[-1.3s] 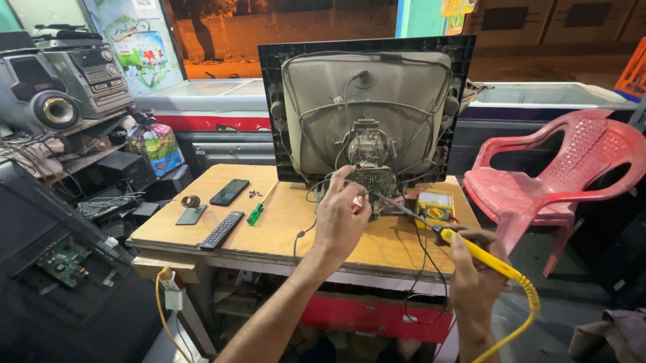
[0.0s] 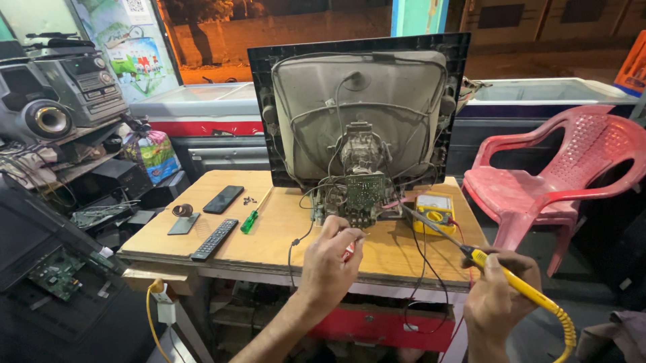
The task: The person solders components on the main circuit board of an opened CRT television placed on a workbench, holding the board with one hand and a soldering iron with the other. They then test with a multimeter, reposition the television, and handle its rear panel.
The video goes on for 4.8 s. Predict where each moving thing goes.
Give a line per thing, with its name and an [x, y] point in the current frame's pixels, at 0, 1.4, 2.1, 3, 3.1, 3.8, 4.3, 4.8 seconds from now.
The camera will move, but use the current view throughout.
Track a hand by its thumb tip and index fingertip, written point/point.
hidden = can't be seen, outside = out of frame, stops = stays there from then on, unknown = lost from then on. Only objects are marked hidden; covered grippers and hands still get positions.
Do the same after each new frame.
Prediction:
yellow soldering iron: [480, 258] [423, 260] [416, 256] stops
small red and white solder wire box: [349, 251] [325, 218] [325, 211] [329, 211] [329, 211] [330, 210] [332, 208] [324, 206]
left hand: [361, 241]/[361, 235] [340, 210]/[339, 211] [341, 202]/[339, 205] [345, 202]/[341, 203] [345, 203]/[341, 203] [345, 202]/[343, 202] [345, 201]/[342, 200] [341, 197]/[341, 198]
right hand: [494, 259]/[498, 259] [431, 265]/[438, 259] [420, 264]/[430, 257] [422, 259]/[432, 254] [426, 257]/[435, 250] [422, 258]/[429, 255] stops

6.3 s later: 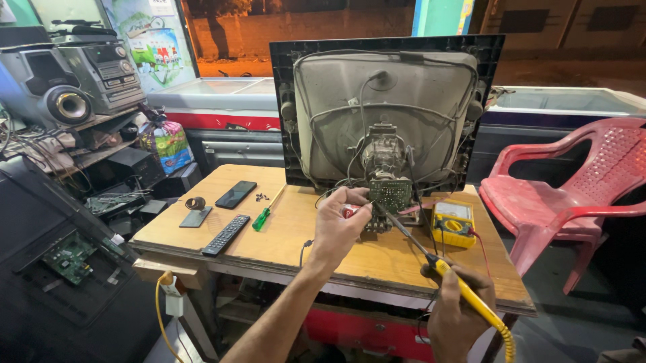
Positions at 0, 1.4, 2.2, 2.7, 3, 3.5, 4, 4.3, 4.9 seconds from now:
yellow soldering iron: [443, 268] [272, 264] [184, 211] [184, 217] stops
small red and white solder wire box: [349, 211] [269, 231] [267, 237] stops
black television power cord: [302, 255] [302, 255] [302, 255] [302, 255] [315, 290] [285, 319] [299, 323] [270, 353] [128, 324]
left hand: [369, 206]/[366, 206] [265, 234]/[257, 217] outside outside outside/[247, 353] outside outside outside outside
right hand: [452, 273]/[459, 268] [266, 274]/[265, 260] [172, 214]/[168, 204] [240, 294]/[232, 280] [280, 348]/[277, 336] outside outside outside outside

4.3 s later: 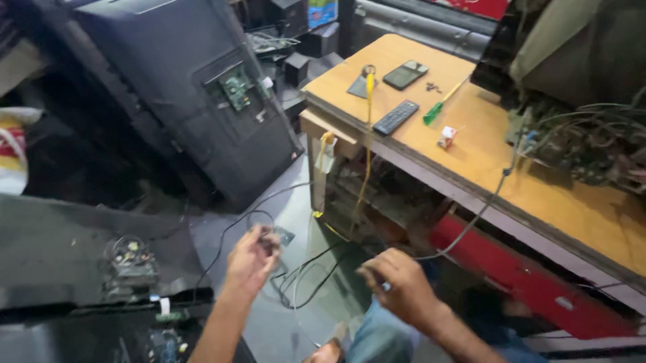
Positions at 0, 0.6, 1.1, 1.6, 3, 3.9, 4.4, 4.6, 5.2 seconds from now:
black television power cord: [439, 254] [320, 174] [408, 221] [356, 219] [449, 188] [449, 193] [453, 190] [456, 189] [335, 215]
left hand: [257, 222]/[269, 226] [195, 201]/[211, 204] [299, 230]/[301, 215] [241, 191]/[245, 208] [323, 144]/[324, 151] [325, 143]/[327, 152] [328, 141]/[330, 149] [330, 142]/[333, 150] [326, 157]/[323, 153]
right hand: [363, 273]/[366, 260] [373, 291]/[369, 285] [311, 248]/[313, 241] [359, 233]/[358, 225] [325, 177]/[327, 149] [332, 158]/[326, 140] [335, 157]/[328, 137] [337, 157]/[330, 137] [453, 264]/[448, 249]

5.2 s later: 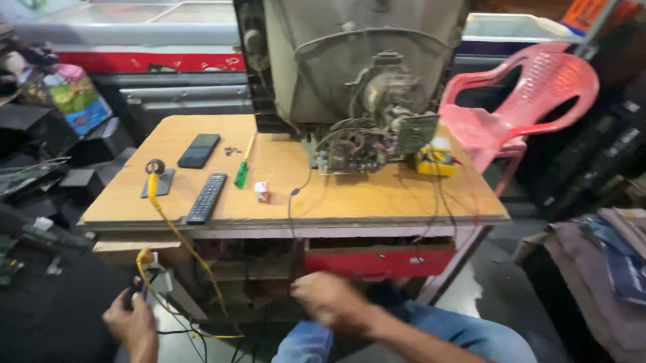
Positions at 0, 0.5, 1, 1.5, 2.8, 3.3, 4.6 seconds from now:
yellow multimeter with leads: [435, 157] [435, 157] [435, 157] [435, 157] [436, 152] [457, 169] [290, 293]
black television power cord: [187, 331] [328, 241] stops
left hand: [136, 280]/[131, 277] [283, 276]/[284, 267] [423, 273]/[425, 270] [423, 313]/[423, 306] [402, 311]/[397, 292] [412, 276]/[391, 251] outside/[284, 325]
right hand: [310, 302]/[299, 292] [478, 167]/[490, 160] [444, 149]/[438, 143] [519, 70]/[506, 74] [446, 145]/[457, 154] [487, 179]/[484, 178] [380, 318]/[370, 307]

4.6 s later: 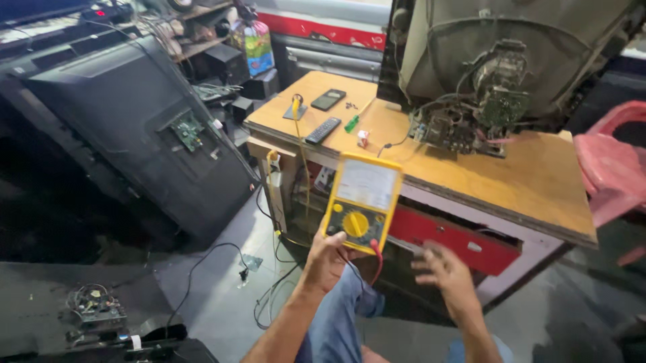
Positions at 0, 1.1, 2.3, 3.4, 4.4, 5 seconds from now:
yellow multimeter with leads: [361, 204] [425, 205] [347, 162] [272, 175] [248, 149] [263, 113]
left hand: [342, 234]/[352, 210] [402, 212]/[405, 202] [328, 158]/[327, 156] [229, 192]/[250, 179] [208, 131]/[224, 132] [243, 87]/[246, 107]
right hand: [422, 253]/[417, 247] [441, 203]/[454, 184] [413, 253]/[408, 253] [307, 256]/[308, 249] [354, 220]/[345, 206] [429, 261]/[431, 253]

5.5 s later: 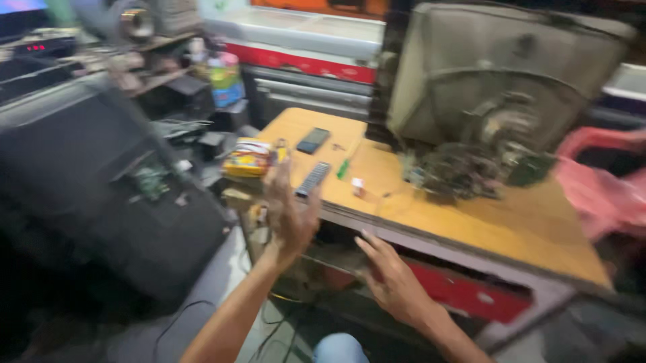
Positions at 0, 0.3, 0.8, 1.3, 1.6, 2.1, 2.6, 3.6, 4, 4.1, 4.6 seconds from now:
left hand: [315, 185]/[287, 159] outside unknown
right hand: [369, 279]/[365, 244] outside unknown

